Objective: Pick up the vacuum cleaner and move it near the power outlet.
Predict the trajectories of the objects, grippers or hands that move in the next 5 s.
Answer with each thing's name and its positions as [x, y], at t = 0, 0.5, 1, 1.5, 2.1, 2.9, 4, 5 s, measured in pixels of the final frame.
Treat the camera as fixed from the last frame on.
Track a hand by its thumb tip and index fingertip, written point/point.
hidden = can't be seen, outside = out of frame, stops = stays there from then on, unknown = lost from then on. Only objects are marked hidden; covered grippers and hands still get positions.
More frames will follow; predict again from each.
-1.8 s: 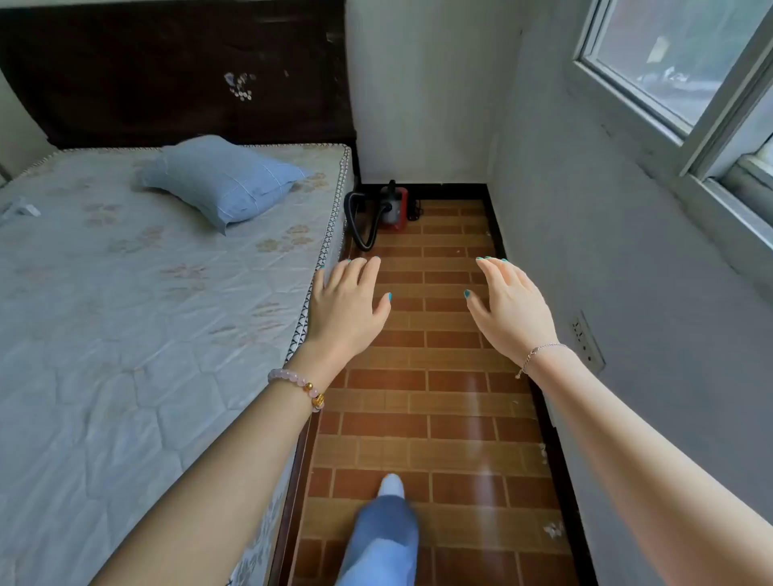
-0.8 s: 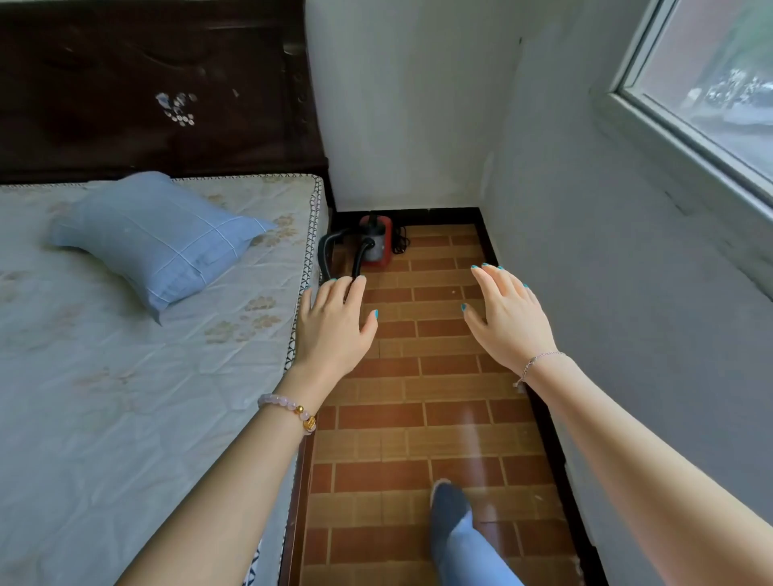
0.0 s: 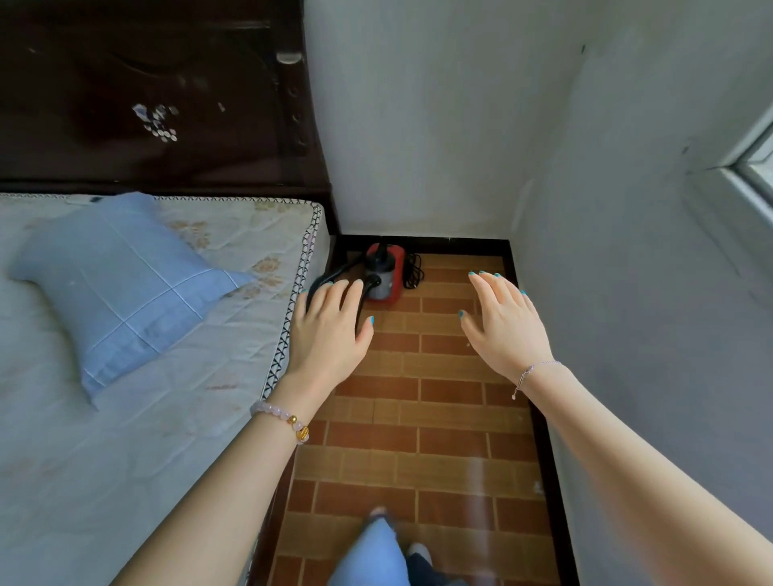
red canister vacuum cleaner: [383, 272] [383, 272] [383, 272] [383, 272] [383, 272] [383, 272] [383, 272] [380, 247]
black power cord with plug: [413, 271] [413, 271] [413, 271] [413, 271] [413, 271] [413, 271] [416, 267] [402, 243]
left hand: [364, 315]/[351, 287] [371, 235]/[363, 213] [355, 205]/[347, 188] [369, 185]/[357, 185] [374, 200]/[364, 206] [386, 252]/[379, 252] [384, 254]/[379, 249] [377, 259]/[374, 255]
right hand: [464, 310]/[473, 275] [453, 232]/[460, 209] [433, 188]/[437, 171] [425, 177]/[424, 167] [408, 192]/[403, 186] [419, 259]/[418, 256] [419, 274]/[415, 275] [386, 243]/[383, 251]

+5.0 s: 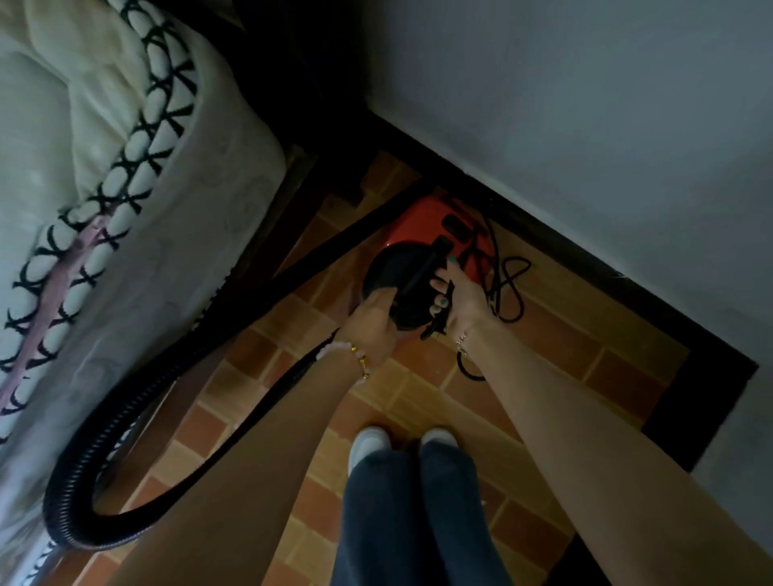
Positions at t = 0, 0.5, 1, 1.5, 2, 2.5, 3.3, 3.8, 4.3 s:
red canister vacuum cleaner: [423, 263] [412, 265] [409, 270] [435, 349] hidden hidden hidden hidden hidden
black vacuum hose with nozzle: [199, 341] [199, 341] [192, 376] outside hidden hidden hidden hidden hidden
black power cord with plug: [489, 284] [479, 264] [479, 268] [536, 319] hidden hidden hidden hidden hidden
left hand: [385, 316]/[393, 281] [306, 312]/[310, 294] [257, 356]/[246, 341] [232, 419]/[220, 390] unknown
right hand: [443, 264]/[427, 273] [413, 255]/[400, 266] [412, 263]/[403, 272] [452, 320]/[431, 350] outside unknown

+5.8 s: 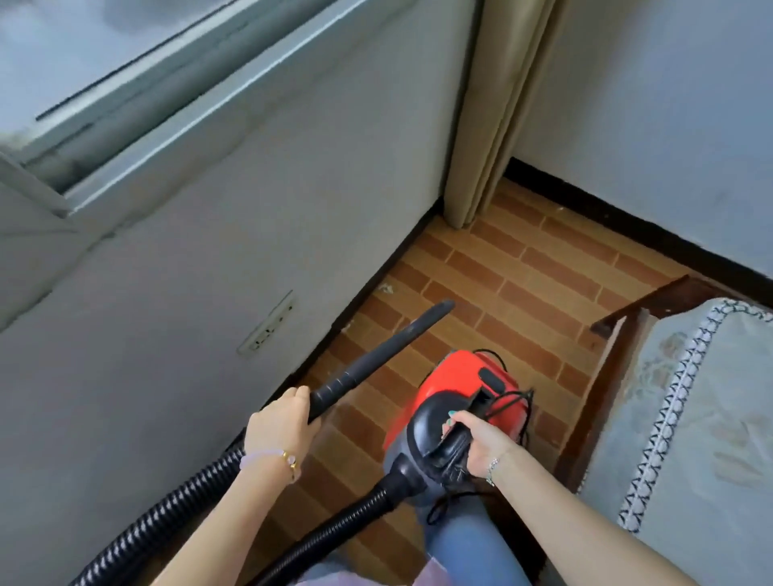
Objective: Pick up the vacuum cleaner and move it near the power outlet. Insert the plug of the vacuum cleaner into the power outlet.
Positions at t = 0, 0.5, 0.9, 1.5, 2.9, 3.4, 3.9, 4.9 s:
red canister vacuum cleaner: [457, 417] [445, 353] [422, 362] [423, 381] [431, 393] stops
black vacuum hose with nozzle: [236, 462] [270, 525] [292, 534] [354, 574] [340, 563] stops
black power cord with plug: [507, 405] [478, 322] [443, 334] [434, 352] [467, 372] [472, 368] [458, 362] [407, 337]
left hand: [320, 408]/[311, 400] [337, 391]/[323, 389] [334, 403]/[319, 405] [362, 435]/[353, 445] [436, 417]/[435, 410] [478, 378]/[468, 378] [455, 375]/[452, 374] [432, 365]/[445, 361]
right hand: [444, 414]/[449, 425] [436, 360]/[439, 361] [418, 368]/[419, 367] [416, 384]/[430, 384] [460, 382]/[455, 381] [467, 355]/[465, 353] [471, 358]/[467, 359] [401, 330]/[393, 339]

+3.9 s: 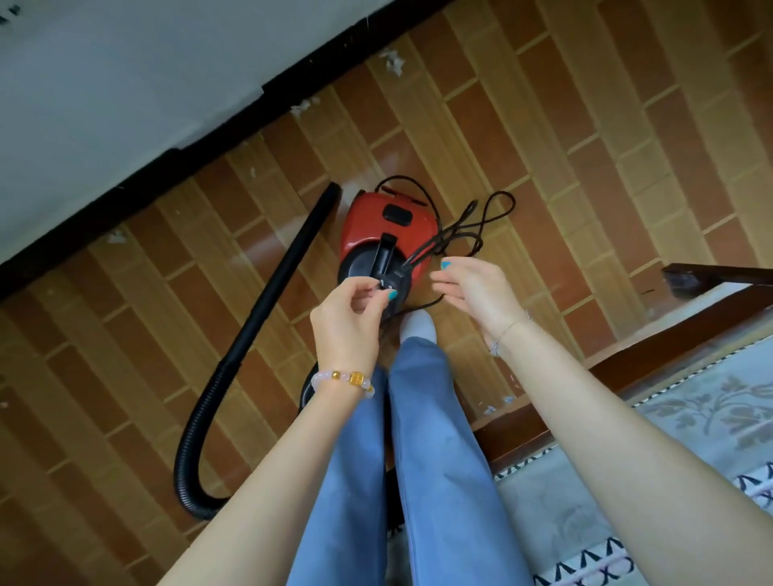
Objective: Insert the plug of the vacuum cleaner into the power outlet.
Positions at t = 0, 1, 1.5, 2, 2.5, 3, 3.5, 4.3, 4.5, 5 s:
black power cord with plug: [408, 268] [312, 178] [189, 176] [139, 150] [169, 133] [184, 130] [180, 124] [174, 130] [174, 128] [170, 121]
left hand: [387, 290]/[383, 284] [304, 271]/[332, 281] [110, 257]/[152, 254] [12, 260]/[17, 274] [34, 235]/[24, 241] [56, 214]/[38, 220] [65, 212]/[54, 215] [55, 211]/[46, 210] [54, 205]/[45, 206] [63, 200]/[52, 201]
right hand: [442, 267]/[439, 261] [242, 135]/[220, 154] [57, 159]/[26, 165] outside [50, 84]/[65, 65] [77, 80]/[86, 61] [42, 50]/[45, 57] [45, 44]/[42, 49] [43, 38]/[33, 44] [24, 34]/[20, 41]

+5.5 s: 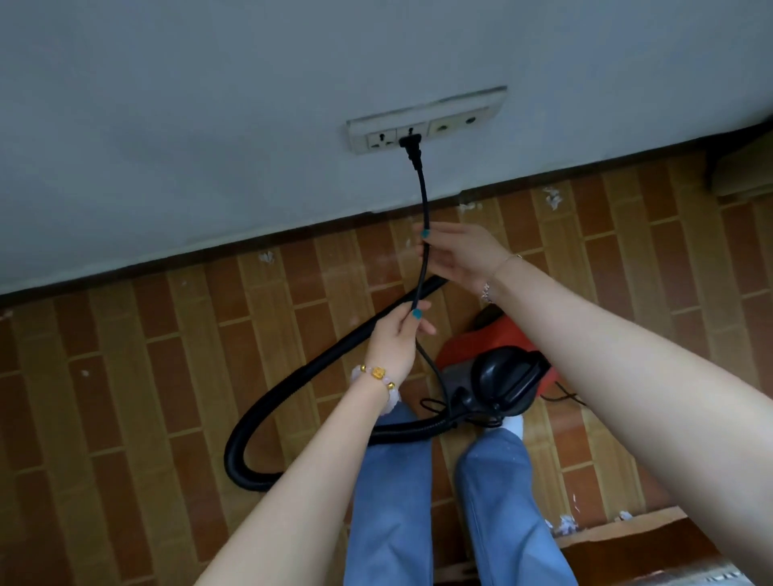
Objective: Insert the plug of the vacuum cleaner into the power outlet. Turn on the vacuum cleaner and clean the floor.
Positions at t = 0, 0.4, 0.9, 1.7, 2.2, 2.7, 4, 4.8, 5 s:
black vacuum hose with nozzle: [280, 391] [280, 391] [280, 391] [226, 396] [242, 404] [244, 474] [441, 543] [423, 504] [424, 504]
black power cord with plug: [425, 217] [407, 307] stops
left hand: [412, 308]/[435, 306] [374, 394]/[392, 386] [276, 471]/[275, 461] [234, 432]/[201, 422] [234, 434]/[227, 438] [241, 521]/[223, 530] [441, 420]/[437, 433] [440, 392]/[437, 399] [435, 393]/[433, 401]
right hand: [421, 236]/[411, 230] [448, 342]/[446, 345] [335, 425]/[332, 428] [285, 373]/[287, 371] [290, 361]/[291, 362] [277, 383]/[277, 388] [433, 503]/[422, 534] [558, 371]/[549, 361] [551, 354]/[547, 335]

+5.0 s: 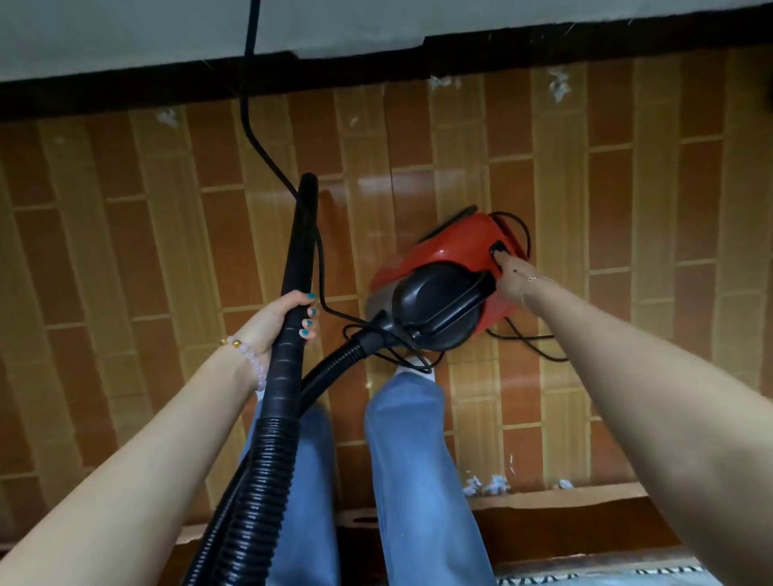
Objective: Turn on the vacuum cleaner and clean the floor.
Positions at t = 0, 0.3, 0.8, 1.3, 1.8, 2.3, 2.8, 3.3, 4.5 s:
black vacuum hose with nozzle: [275, 437] [280, 433] [282, 432] [216, 500] outside outside outside outside outside
left hand: [319, 298]/[311, 306] [318, 303]/[310, 310] [322, 305]/[314, 310] [229, 319]/[217, 329] outside outside outside outside outside
right hand: [502, 277]/[505, 255] [498, 273]/[506, 246] [496, 278]/[498, 250] [467, 300]/[450, 276] outside outside outside outside outside

